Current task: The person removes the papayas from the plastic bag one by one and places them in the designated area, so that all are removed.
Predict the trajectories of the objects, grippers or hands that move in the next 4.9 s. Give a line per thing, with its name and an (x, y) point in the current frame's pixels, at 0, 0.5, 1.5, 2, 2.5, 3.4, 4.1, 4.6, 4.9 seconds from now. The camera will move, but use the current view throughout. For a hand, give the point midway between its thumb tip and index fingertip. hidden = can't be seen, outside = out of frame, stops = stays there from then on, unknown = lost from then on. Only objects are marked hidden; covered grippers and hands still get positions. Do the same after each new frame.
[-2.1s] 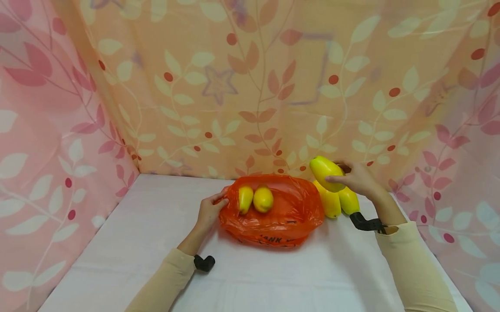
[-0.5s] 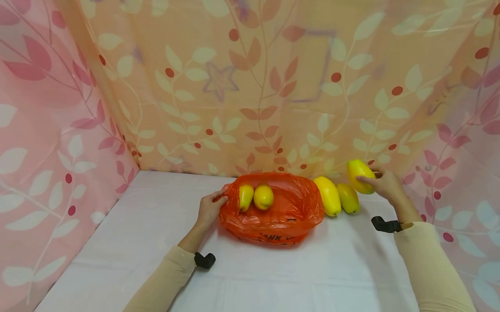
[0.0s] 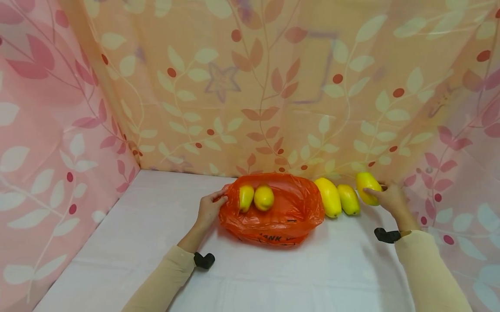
yellow papaya: (369, 188) (370, 195) stops
right hand: (371, 186) (373, 193) stops

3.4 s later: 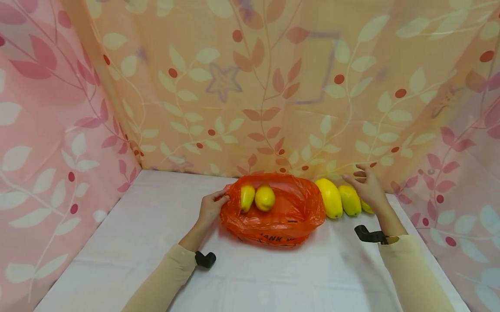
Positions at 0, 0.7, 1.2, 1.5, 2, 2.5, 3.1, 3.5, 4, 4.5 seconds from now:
right hand: (351, 169) (321, 168) (307, 166) (298, 166) (278, 177) (266, 190) (257, 197) (261, 199) stops

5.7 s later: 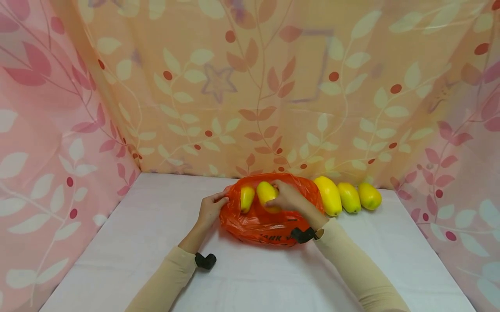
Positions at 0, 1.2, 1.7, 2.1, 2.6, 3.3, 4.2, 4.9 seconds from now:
yellow papaya: (269, 197) (296, 184) (303, 184) (308, 183) (311, 183) (320, 189) (337, 201) (345, 224)
right hand: (266, 196) (296, 181) (303, 180) (307, 179) (312, 180) (321, 186) (339, 198) (346, 222)

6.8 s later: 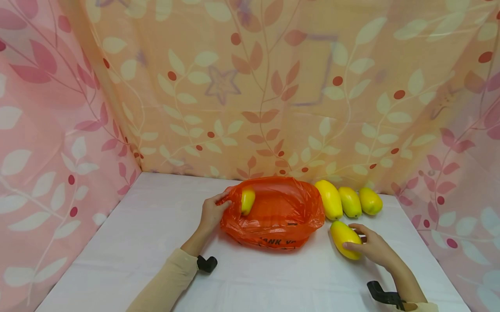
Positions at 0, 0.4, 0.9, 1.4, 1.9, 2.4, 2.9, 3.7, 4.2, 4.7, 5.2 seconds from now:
right hand: (346, 236) (346, 235) (342, 216) (321, 199) (294, 190) (276, 190) (262, 191) (247, 193) stops

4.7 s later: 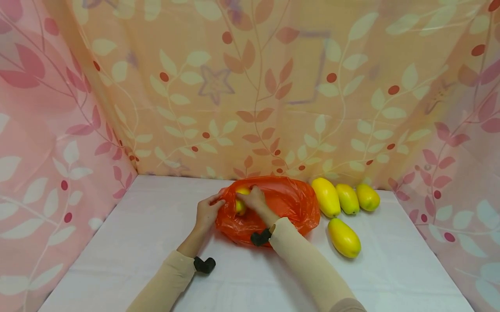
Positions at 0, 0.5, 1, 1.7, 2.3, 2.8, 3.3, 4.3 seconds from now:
yellow papaya: (242, 201) (242, 201) (247, 201) (258, 193) (285, 174) (312, 168) (333, 165) (352, 184)
right hand: (242, 193) (242, 193) (247, 193) (257, 186) (285, 165) (313, 158) (336, 156) (355, 174)

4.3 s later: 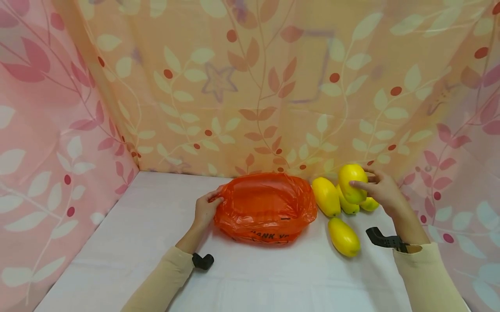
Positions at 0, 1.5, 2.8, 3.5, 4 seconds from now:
yellow papaya: (353, 184) (370, 218) (374, 229) stops
right hand: (356, 174) (374, 208) (376, 220) (377, 219) (383, 218)

